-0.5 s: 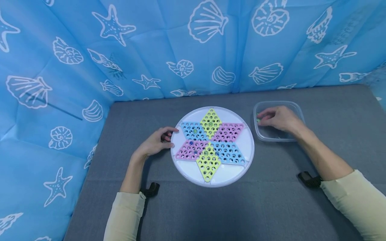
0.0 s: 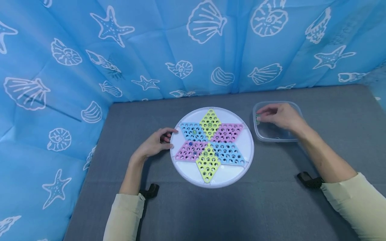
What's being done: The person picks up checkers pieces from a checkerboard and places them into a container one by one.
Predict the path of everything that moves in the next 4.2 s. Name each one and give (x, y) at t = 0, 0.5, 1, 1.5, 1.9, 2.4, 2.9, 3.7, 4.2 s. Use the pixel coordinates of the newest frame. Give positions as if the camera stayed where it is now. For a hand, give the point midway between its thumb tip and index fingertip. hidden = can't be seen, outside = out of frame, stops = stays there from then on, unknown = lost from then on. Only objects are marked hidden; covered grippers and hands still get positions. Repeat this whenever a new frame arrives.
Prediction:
right hand: (262, 116) (259, 114) (252, 118) (244, 126) (235, 134) (229, 143) (224, 149) (222, 153) (220, 155)

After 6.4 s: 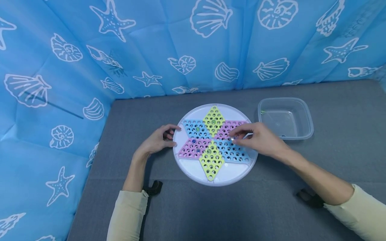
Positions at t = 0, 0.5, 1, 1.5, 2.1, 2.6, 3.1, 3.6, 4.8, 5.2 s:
blue glass marble: (232, 139) (240, 133) (251, 126) (259, 120) (265, 116) (266, 115) (265, 116) (264, 118) hidden hidden
right hand: (236, 140) (243, 132) (253, 126) (262, 119) (269, 116) (269, 116) (267, 116) (267, 119) (266, 114) (260, 117)

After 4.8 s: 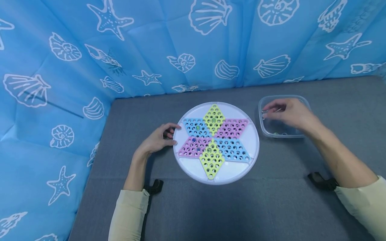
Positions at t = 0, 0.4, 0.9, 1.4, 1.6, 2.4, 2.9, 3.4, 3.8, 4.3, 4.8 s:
right hand: (267, 112) (260, 115) (250, 124) (237, 134) (233, 136) (221, 145) (217, 148) (213, 150) stops

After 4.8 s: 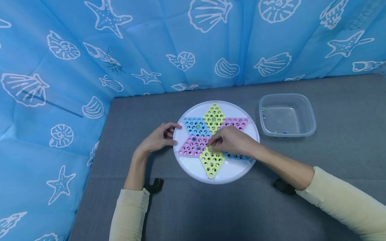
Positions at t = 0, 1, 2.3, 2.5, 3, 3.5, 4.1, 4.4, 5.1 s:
yellow glass marble: (210, 148) (214, 147) (230, 141) (232, 141) (240, 135) (248, 131) (253, 127) (256, 125) (266, 120)
right hand: (213, 149) (217, 148) (232, 143) (235, 142) (243, 137) (251, 132) (256, 127) (258, 126) (270, 121)

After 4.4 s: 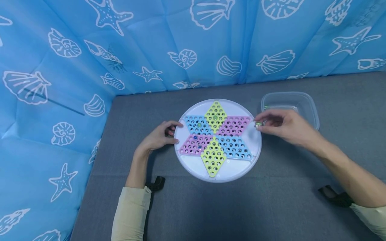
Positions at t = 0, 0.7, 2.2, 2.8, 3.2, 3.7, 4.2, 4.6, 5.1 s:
yellow glass marble: (258, 124) (269, 119) (269, 116) (267, 116) (267, 117) hidden hidden hidden hidden
right hand: (260, 125) (272, 120) (272, 116) (270, 117) (271, 118) (270, 116) (271, 110) (268, 108) (262, 110)

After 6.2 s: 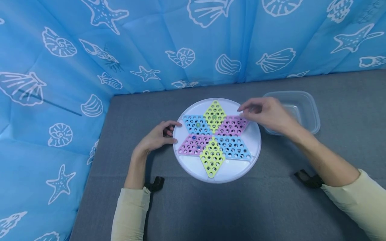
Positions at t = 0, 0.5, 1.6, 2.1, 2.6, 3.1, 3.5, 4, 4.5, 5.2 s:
right hand: (245, 114) (239, 115) (228, 116) (224, 116) (222, 116) (220, 116) (217, 117) (216, 117) (217, 116) (221, 111)

